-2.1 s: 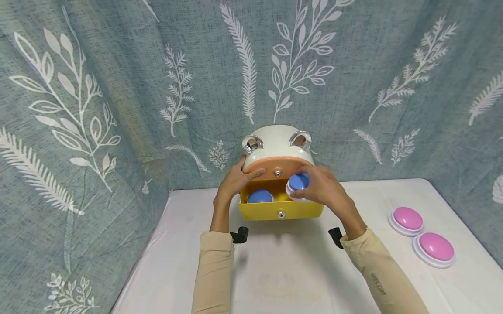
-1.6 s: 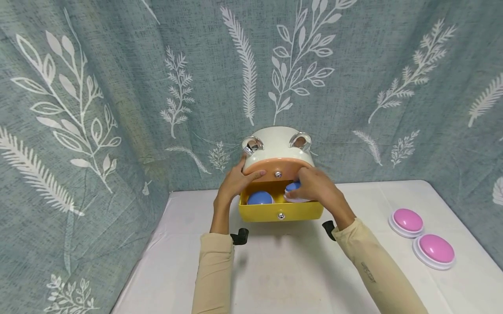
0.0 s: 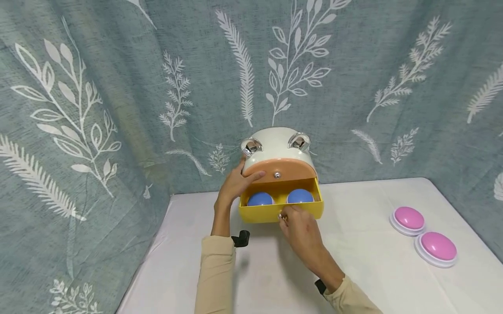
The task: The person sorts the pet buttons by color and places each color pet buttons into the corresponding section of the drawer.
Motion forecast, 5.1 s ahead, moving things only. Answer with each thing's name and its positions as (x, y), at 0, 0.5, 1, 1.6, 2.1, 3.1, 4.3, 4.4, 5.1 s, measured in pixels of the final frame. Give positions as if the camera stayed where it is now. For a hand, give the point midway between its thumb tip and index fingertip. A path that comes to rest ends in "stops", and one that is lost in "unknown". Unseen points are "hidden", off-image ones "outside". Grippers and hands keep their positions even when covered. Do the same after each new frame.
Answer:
yellow drawer: (281, 208) (281, 201) (280, 190) stops
left hand: (243, 162) (244, 162) (244, 162) (244, 162) (244, 169) (244, 170) (242, 174) stops
right hand: (269, 217) (268, 207) (266, 194) (266, 193) (265, 192) (266, 192) (296, 183) (291, 190) (269, 206)

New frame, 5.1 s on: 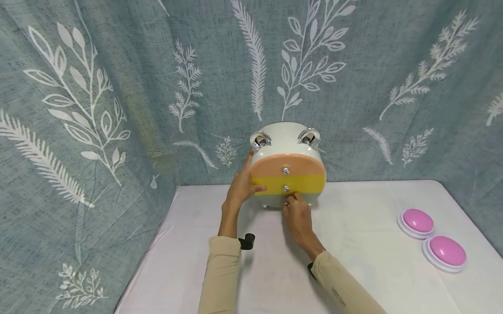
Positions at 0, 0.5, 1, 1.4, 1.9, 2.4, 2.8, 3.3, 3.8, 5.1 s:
gray-green drawer: (283, 201) (288, 206) (288, 211) (289, 212) stops
pink pet button: (417, 222) (417, 222) (417, 222) (417, 222) (417, 222) (417, 222) (414, 219) (412, 218) (409, 213) (300, 203)
right hand: (275, 203) (276, 212) (276, 222) (276, 224) (286, 214) (340, 200) (399, 211) (396, 215) (392, 209) (285, 200)

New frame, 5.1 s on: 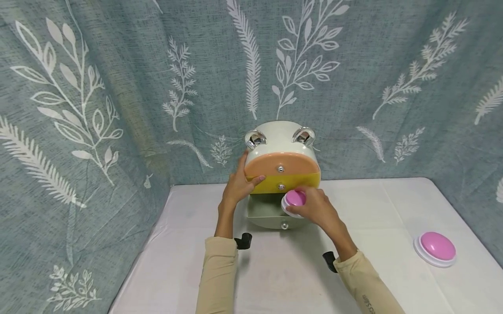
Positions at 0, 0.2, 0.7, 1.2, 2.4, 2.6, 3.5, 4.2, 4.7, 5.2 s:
pink pet button: (295, 201) (289, 202) (274, 207) (270, 206) (278, 206) stops
pink pet button: (436, 248) (436, 248) (436, 248) (436, 248) (436, 248) (426, 240) (386, 212) (307, 199) (293, 204) (286, 206)
right hand: (280, 199) (273, 199) (262, 205) (260, 207) (397, 219) (408, 231) (371, 209) (294, 197) (283, 206) (279, 205)

